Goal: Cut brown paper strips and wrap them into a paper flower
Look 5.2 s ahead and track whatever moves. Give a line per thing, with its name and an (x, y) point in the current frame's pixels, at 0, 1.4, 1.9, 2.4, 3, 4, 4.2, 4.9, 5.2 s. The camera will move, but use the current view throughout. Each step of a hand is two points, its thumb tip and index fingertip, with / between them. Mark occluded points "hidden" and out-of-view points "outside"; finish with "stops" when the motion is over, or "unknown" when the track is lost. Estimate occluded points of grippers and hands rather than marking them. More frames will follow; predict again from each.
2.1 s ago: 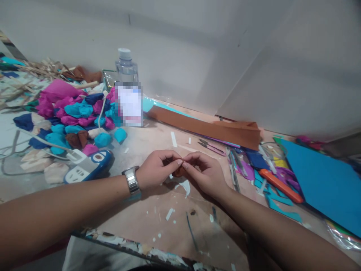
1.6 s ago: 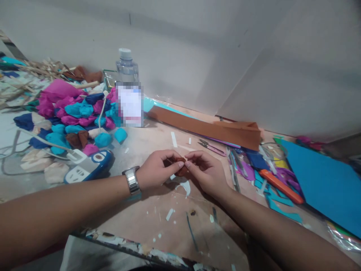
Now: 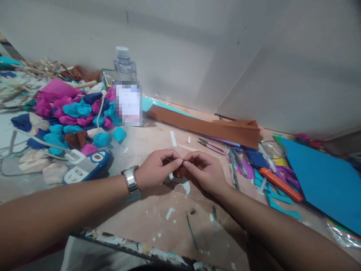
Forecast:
left hand: (185, 160)/(181, 168) (186, 167)/(182, 171) (185, 167)/(181, 171) (184, 164)/(180, 168) (184, 161)/(180, 163) (188, 171)/(189, 167) (188, 175)/(188, 167) (184, 163)/(179, 163) (182, 161)/(178, 157)

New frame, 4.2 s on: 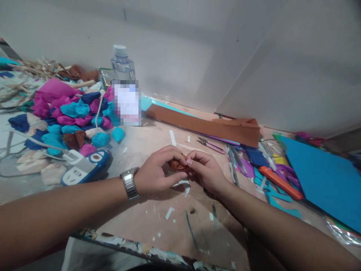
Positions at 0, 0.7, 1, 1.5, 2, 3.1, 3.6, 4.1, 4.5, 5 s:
left hand: (187, 174)/(187, 166) (183, 162)/(178, 163) (182, 161)/(177, 157) (183, 159)/(180, 163) (183, 161)/(183, 163) (182, 157)/(181, 164) (180, 156)/(180, 164) (178, 153)/(178, 164) (179, 153)/(178, 163) (181, 157)/(183, 163)
right hand: (185, 160)/(187, 164) (182, 161)/(184, 164) (183, 160)/(185, 162) (182, 161)/(185, 163) (184, 161)/(185, 162) (187, 162)/(179, 159) (186, 164)/(177, 160) (185, 166)/(174, 159) (186, 162)/(177, 157) (180, 163)/(183, 166)

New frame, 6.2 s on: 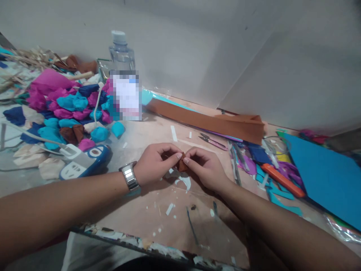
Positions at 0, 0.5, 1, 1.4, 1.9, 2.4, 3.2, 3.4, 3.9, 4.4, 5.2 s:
small folded brown paper piece: (182, 163) (182, 167) (181, 170) (180, 169) (181, 169) (179, 172) (179, 168) (180, 167) (182, 163) (185, 158) (186, 154)
left hand: (183, 155)/(182, 159) (184, 158)/(183, 159) (185, 157)/(182, 160) (184, 157)/(181, 162) (183, 157)/(181, 161) (183, 159)/(181, 163) (183, 156)/(179, 160) (183, 156)/(180, 159) (183, 157)/(179, 159) (181, 156)/(175, 155) (183, 156)/(180, 154)
right hand: (182, 158)/(185, 163) (181, 162)/(183, 168) (180, 162)/(182, 168) (180, 163)/(182, 168) (181, 162)/(183, 168) (180, 165)/(181, 170) (179, 161)/(180, 167) (181, 161)/(182, 166) (184, 157)/(187, 159) (185, 159)/(188, 155) (183, 162)/(181, 160)

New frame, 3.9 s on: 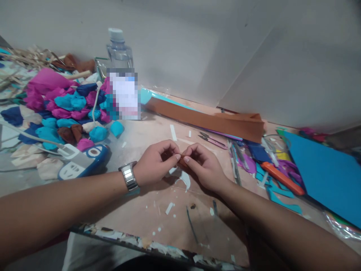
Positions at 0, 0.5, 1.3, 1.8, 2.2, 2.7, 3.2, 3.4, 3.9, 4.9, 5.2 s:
small folded brown paper piece: (182, 162) (184, 157) (186, 153) (185, 152) (185, 153) (185, 152) (185, 151) (185, 152) (183, 153) (182, 159) (182, 160)
right hand: (183, 157)/(186, 158) (185, 159)/(187, 154) (182, 162)/(180, 160) (185, 160)/(180, 156) (183, 160)/(180, 160) (185, 158)/(180, 157) (184, 158)/(179, 156) (184, 159)/(178, 158) (183, 159)/(178, 158) (184, 160)/(182, 158) (185, 158)/(182, 156)

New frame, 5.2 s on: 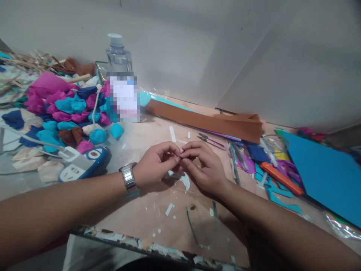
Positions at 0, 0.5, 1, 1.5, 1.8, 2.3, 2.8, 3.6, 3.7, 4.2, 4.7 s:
small folded brown paper piece: (182, 161) (186, 160) (191, 161) (190, 161) (190, 161) (191, 162) (190, 161) (192, 160) stops

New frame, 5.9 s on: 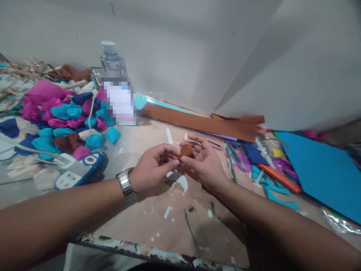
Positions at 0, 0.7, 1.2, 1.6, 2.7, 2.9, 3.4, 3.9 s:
small folded brown paper piece: (186, 152) (188, 155) (182, 158) (180, 161) (177, 155) stops
left hand: (182, 161)/(180, 157) (184, 164)/(181, 163) (180, 165)/(180, 146) (179, 167)/(186, 155) (179, 160)/(180, 152) stops
right hand: (181, 159)/(190, 139) (182, 163)/(189, 144) (177, 166)/(180, 147) (177, 168)/(176, 148) (181, 157)/(181, 152) (181, 157)/(181, 155) (180, 159)/(180, 158) (178, 161)/(178, 157)

